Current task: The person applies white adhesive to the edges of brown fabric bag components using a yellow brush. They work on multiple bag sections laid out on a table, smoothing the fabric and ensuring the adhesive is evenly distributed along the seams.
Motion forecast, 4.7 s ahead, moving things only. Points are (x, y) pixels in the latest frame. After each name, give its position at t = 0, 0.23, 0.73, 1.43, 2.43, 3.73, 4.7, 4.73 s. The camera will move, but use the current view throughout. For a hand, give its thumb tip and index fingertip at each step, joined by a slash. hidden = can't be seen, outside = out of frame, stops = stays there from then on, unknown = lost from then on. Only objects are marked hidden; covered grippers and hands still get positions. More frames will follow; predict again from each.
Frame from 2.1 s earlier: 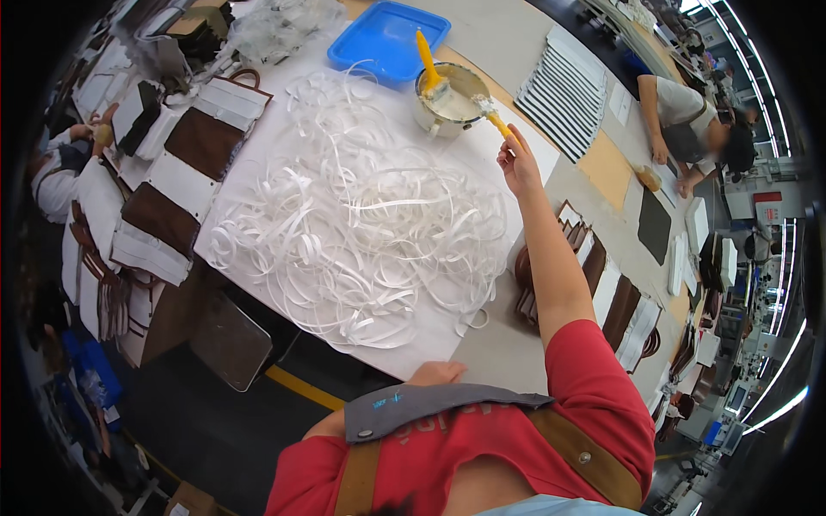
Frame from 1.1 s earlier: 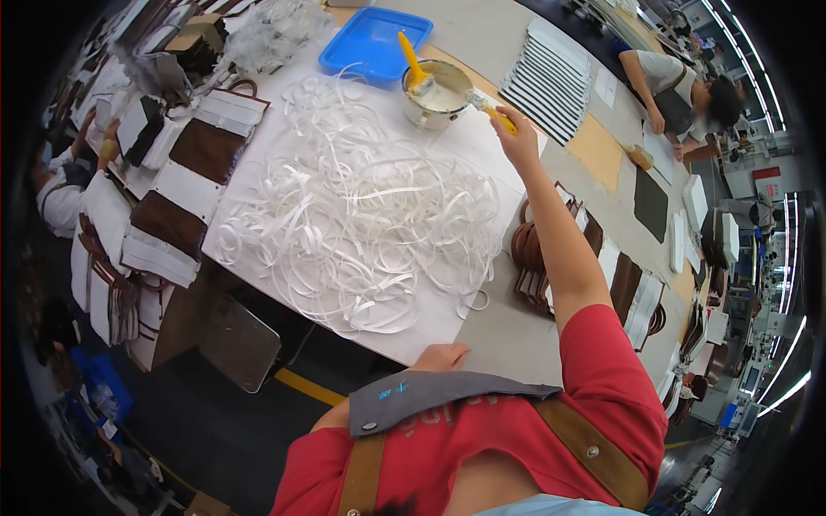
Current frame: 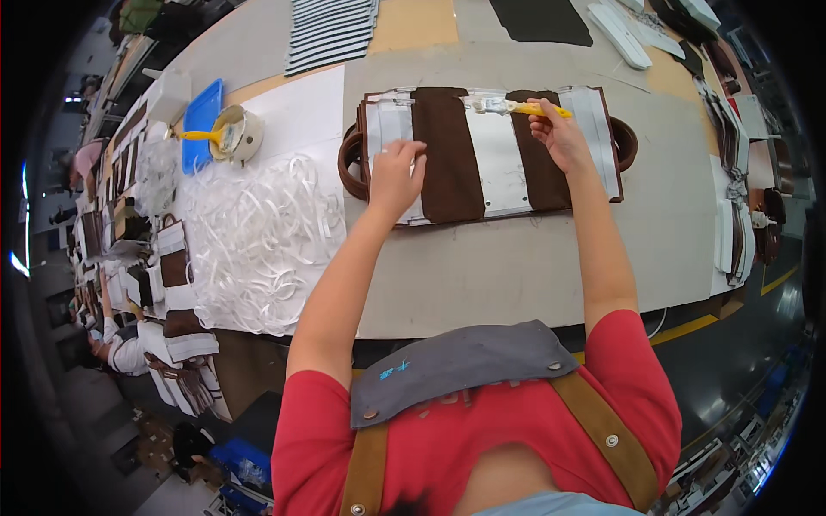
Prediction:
yellow-handled glue brush: (523, 108) (502, 93) (436, 91) (413, 97) (431, 90) (427, 99) (461, 96) (468, 95)
left hand: (420, 165)/(420, 155) (393, 114)/(389, 106) (372, 112)/(372, 113) (371, 110)/(376, 115) (369, 110)/(371, 112) (363, 114)/(361, 115) stops
right hand: (543, 99)/(529, 100) (516, 86)/(506, 86) (445, 86)/(437, 85) (417, 107)/(415, 97) (437, 86)/(435, 85) (430, 106)/(427, 97) (463, 101)/(462, 93) (471, 99)/(470, 92)

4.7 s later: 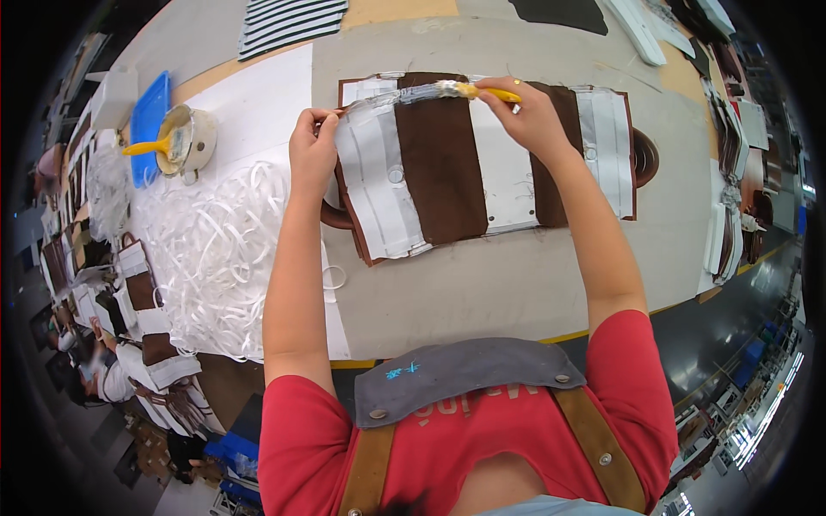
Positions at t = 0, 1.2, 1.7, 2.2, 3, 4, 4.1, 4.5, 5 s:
yellow-handled glue brush: (478, 92) (519, 79) (570, 80) (574, 69) (538, 73) (528, 76) (571, 60) (586, 79) (592, 72)
right hand: (482, 97)/(480, 87) (535, 72)/(528, 74) (566, 76)/(567, 74) (567, 68)/(569, 68) (543, 69)/(542, 69) (533, 69)/(532, 67) (567, 57)/(568, 56) (584, 75)/(585, 73) (587, 71)/(589, 70)

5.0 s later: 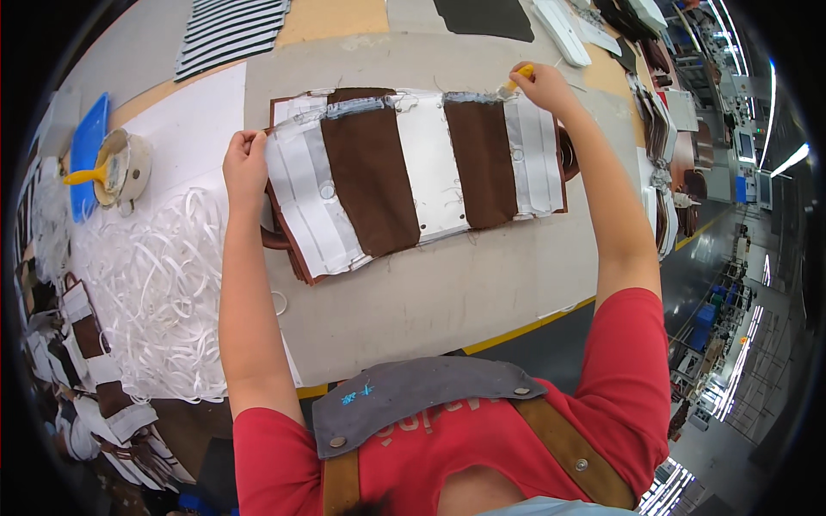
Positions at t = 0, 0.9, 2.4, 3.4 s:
yellow-handled glue brush: (518, 77) (539, 87) (474, 197) (393, 237)
brown and white fabric bag panel: (429, 163) (429, 162) (434, 183) (436, 183)
left hand: (260, 133)/(262, 136) (260, 133)/(262, 135) (294, 267)/(288, 275) (315, 250)/(308, 251)
right hand: (513, 77)/(515, 76) (534, 84)/(535, 83) (490, 200)/(479, 185) (401, 231)/(391, 227)

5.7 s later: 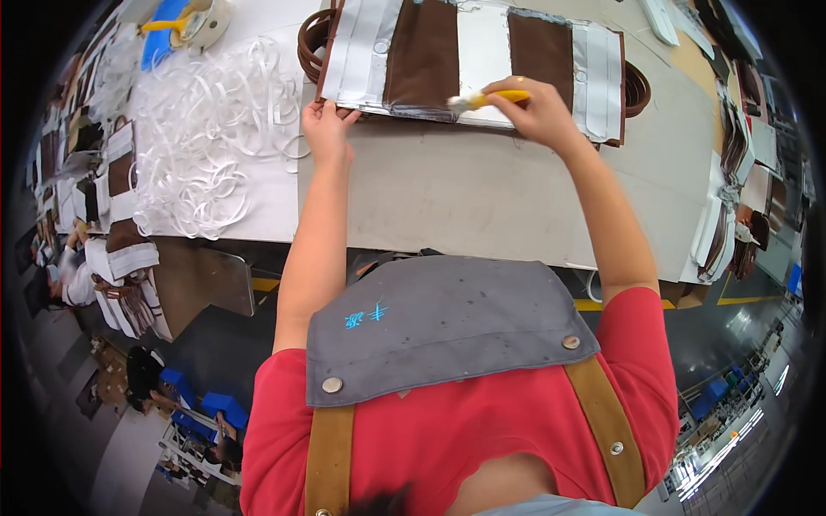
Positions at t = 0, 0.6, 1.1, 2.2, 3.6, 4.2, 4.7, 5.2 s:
yellow-handled glue brush: (488, 99) (517, 126) (563, 114) (588, 116) (604, 133) (616, 132) (616, 132) (654, 146)
left hand: (331, 99)/(330, 99) (327, 97)/(327, 96) (324, 98)/(324, 96) (318, 94)/(316, 93) (318, 92)/(317, 92) (319, 93)/(318, 93) (320, 93)/(319, 93) (470, 91)/(468, 79)
right hand: (490, 105)/(489, 104) (517, 131)/(514, 125) (560, 109)/(560, 108) (578, 114)/(578, 112) (608, 129)/(607, 129) (618, 126)/(618, 128) (613, 129)/(614, 128) (662, 149)/(658, 142)

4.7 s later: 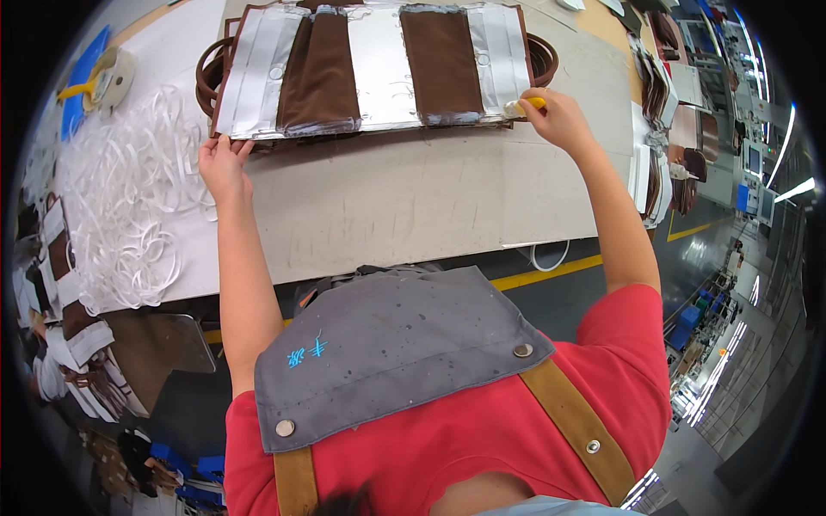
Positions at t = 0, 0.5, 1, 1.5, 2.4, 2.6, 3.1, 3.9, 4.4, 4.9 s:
yellow-handled glue brush: (525, 106) (566, 111) (538, 161) (532, 155) (552, 152) (547, 121) (561, 119) (531, 131) (518, 149) (507, 156)
left hand: (224, 135)/(223, 134) (367, 99)/(364, 87) (486, 106)/(484, 99) (498, 107)/(496, 99) (474, 118)/(488, 112) (470, 120)/(483, 114) (404, 147)/(398, 144) (342, 181)/(324, 200) (322, 194)/(317, 202) (271, 179)/(269, 169)
right hand: (522, 103)/(523, 103) (575, 112)/(570, 106) (542, 168)/(544, 157) (535, 166)/(539, 152) (555, 161)/(558, 149) (549, 126)/(549, 117) (561, 115)/(558, 112) (530, 129)/(530, 125) (523, 146)/(523, 143) (525, 151)/(513, 149)

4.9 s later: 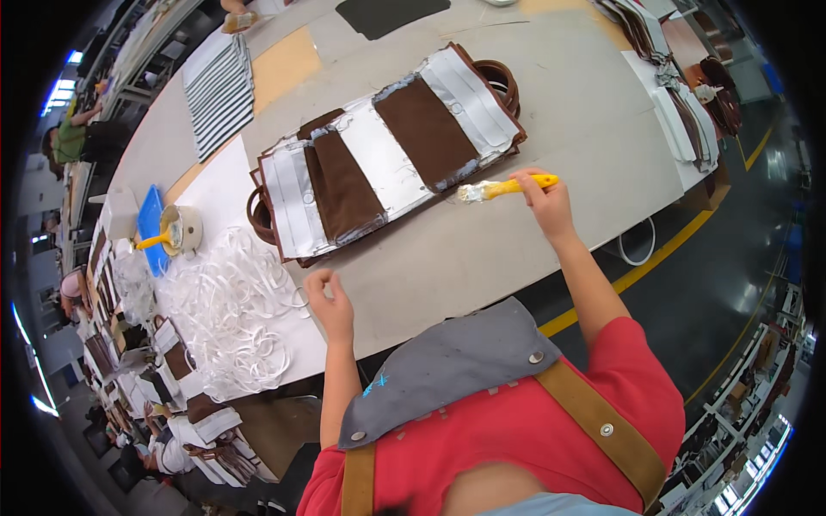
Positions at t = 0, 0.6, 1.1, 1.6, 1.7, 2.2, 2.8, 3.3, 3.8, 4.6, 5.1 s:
yellow-handled glue brush: (508, 187) (501, 157) (400, 140) (274, 176) (272, 172) (290, 151) (330, 129) (342, 125) (364, 121) (398, 86) (411, 72)
left hand: (335, 277)/(330, 271) (261, 245)/(255, 243) (273, 177)/(267, 179) (267, 199)/(267, 206) (266, 200)/(266, 206) (264, 203)/(264, 207) stops
right hand: (521, 174)/(512, 177) (520, 154)/(509, 150) (408, 140)/(402, 129) (281, 182)/(271, 173) (280, 180)/(269, 172) (293, 166)/(287, 155) (334, 138)/(329, 129) (343, 136)/(338, 126) (360, 127)/(354, 117) (399, 84)/(401, 81) (413, 58)/(419, 60)

